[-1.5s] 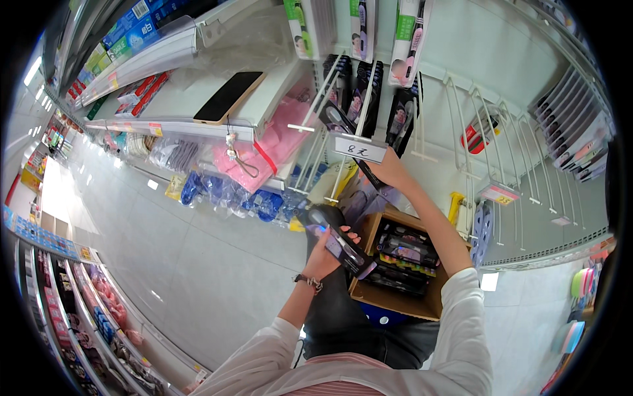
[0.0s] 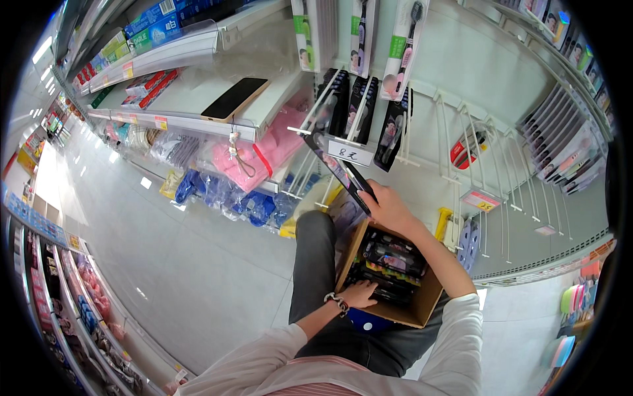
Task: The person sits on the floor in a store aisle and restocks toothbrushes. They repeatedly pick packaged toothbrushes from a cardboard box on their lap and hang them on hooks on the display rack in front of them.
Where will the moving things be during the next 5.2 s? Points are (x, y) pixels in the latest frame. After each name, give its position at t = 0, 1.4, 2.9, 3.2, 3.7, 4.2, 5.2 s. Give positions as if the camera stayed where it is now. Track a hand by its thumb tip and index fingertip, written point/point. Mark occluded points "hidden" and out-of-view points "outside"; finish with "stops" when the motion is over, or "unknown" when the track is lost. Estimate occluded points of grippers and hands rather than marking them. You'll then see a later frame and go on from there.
black toothbrush pack: (341, 172) (393, 141) hidden hidden hidden hidden hidden
black toothbrush pack: hidden hidden (412, 193) (413, 192) (389, 147) stops
black pack with teal toothbrush: hidden hidden (366, 263) (361, 263) (355, 264) (350, 237) (369, 140)
left hand: (376, 301)/(377, 284) (358, 289)/(361, 280) (329, 230)/(327, 237) (325, 229)/(324, 235) (316, 227)/(320, 232) (300, 222)/(321, 226) (310, 222)/(329, 228)
right hand: (362, 195)/(365, 194) (380, 184)/(384, 173) (424, 220)/(423, 220) (424, 211)/(422, 212) (412, 178)/(423, 172) (366, 237)/(365, 231) (374, 152)/(380, 155)

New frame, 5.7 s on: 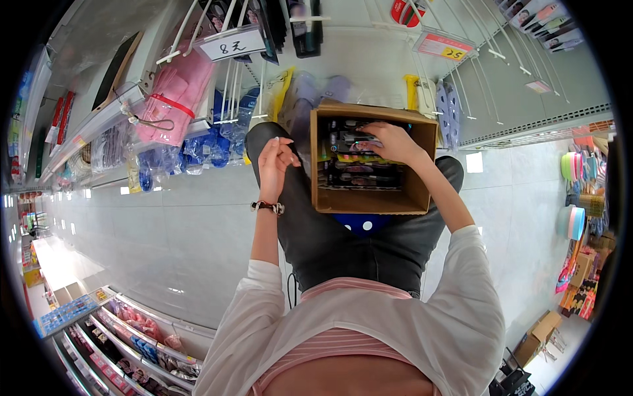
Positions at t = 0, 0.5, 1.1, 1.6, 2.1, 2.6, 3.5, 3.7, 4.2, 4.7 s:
bunch of toothbrush packs: hidden hidden hidden hidden (355, 141) (357, 144) (335, 183) (318, 175) (290, 161) (280, 159)
black toothbrush pack: hidden hidden hidden hidden hidden hidden (346, 161) (330, 156) (290, 137) (240, 78)
left hand: (273, 140)/(289, 141) (299, 148)/(311, 149) (353, 180)/(356, 183) (355, 182)/(357, 183) (355, 182)/(358, 183) (355, 165)/(358, 164) (344, 183)/(345, 167) (327, 182)/(333, 169) (288, 164)/(296, 152) (271, 160)/(279, 138)
right hand: (369, 144)/(365, 128) (369, 152)/(371, 122) (370, 159)/(370, 127) (371, 163)/(371, 129) (372, 164)/(368, 133) (373, 164)/(368, 137) (335, 170)/(346, 129) (326, 173)/(349, 126) (308, 140)/(311, 131) (267, 76)/(267, 65)

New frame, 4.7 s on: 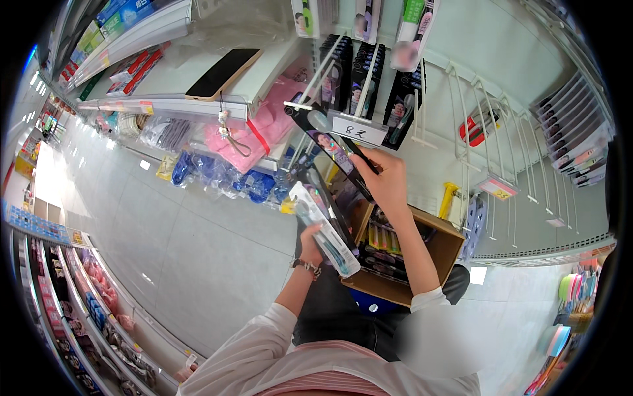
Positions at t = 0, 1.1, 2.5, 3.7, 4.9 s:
bunch of toothbrush packs: (324, 226) (328, 225) (328, 222) (321, 223) (326, 212)
black toothbrush pack: hidden (335, 202) (365, 106) hidden hidden
black toothbrush pack: hidden hidden hidden (334, 213) (338, 99)
left hand: (319, 225)/(329, 207) (326, 226)/(336, 219) (325, 222)/(334, 203) (327, 221)/(334, 209) (325, 213)/(337, 200)
right hand: (354, 159)/(357, 148) (346, 225)/(347, 201) (377, 144)/(386, 136) (352, 243)/(363, 216) (343, 139)/(365, 126)

